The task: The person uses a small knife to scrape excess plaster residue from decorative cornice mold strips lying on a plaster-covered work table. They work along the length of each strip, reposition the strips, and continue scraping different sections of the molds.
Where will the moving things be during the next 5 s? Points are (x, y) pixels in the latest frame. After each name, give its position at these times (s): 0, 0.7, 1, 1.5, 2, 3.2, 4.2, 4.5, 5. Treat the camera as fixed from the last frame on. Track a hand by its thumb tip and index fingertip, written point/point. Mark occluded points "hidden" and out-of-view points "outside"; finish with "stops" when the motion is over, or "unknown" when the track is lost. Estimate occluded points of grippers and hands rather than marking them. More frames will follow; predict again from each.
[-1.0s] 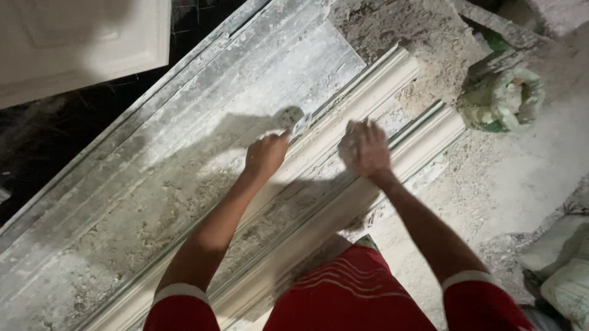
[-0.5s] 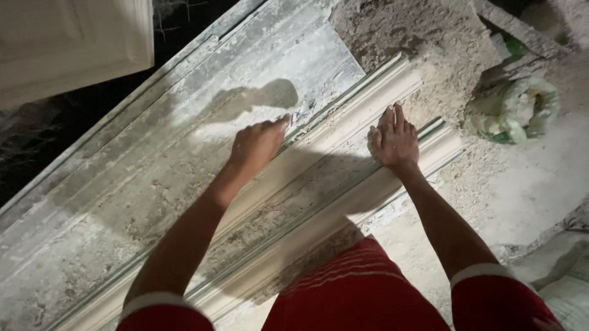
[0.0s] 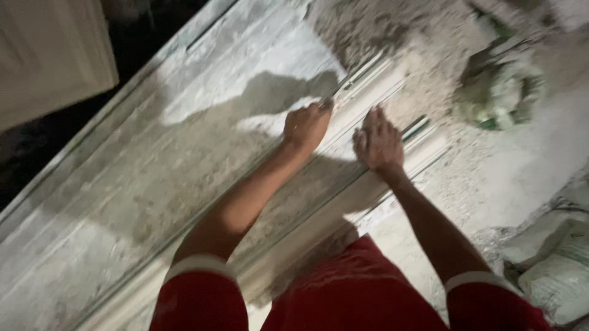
small metal knife: (335, 95) (331, 89) (330, 94) (308, 74) (218, 245) outside outside outside outside
left hand: (322, 107)/(316, 109) (325, 107)/(327, 89) (326, 108)/(326, 89) (301, 90)/(308, 83) (234, 260)/(222, 251) outside outside outside outside
right hand: (362, 135)/(376, 109) (360, 134)/(374, 110) (358, 135)/(373, 111) (360, 130)/(372, 108) (338, 140)/(336, 121) outside outside outside outside

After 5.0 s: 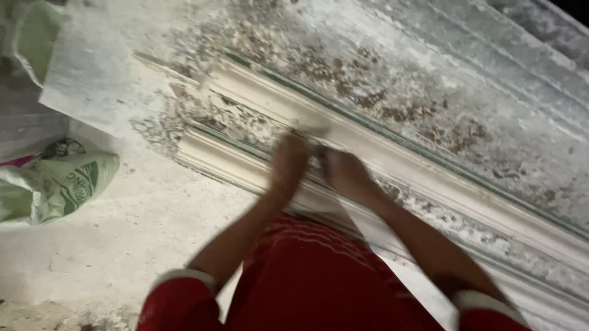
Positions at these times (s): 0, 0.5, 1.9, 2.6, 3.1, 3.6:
small metal knife: (315, 149) (277, 131) (308, 140) (307, 134) (320, 144) (346, 159)
left hand: (306, 150)/(299, 143) (267, 147)/(257, 133) (279, 147)/(303, 138) (295, 137)/(310, 132) (302, 143)/(322, 138) (332, 156)/(343, 152)
right hand: (324, 161)/(319, 153) (280, 154)/(282, 128) (412, 205)/(438, 204) (409, 207)/(430, 205) (407, 210)/(428, 206) (407, 211)/(425, 205)

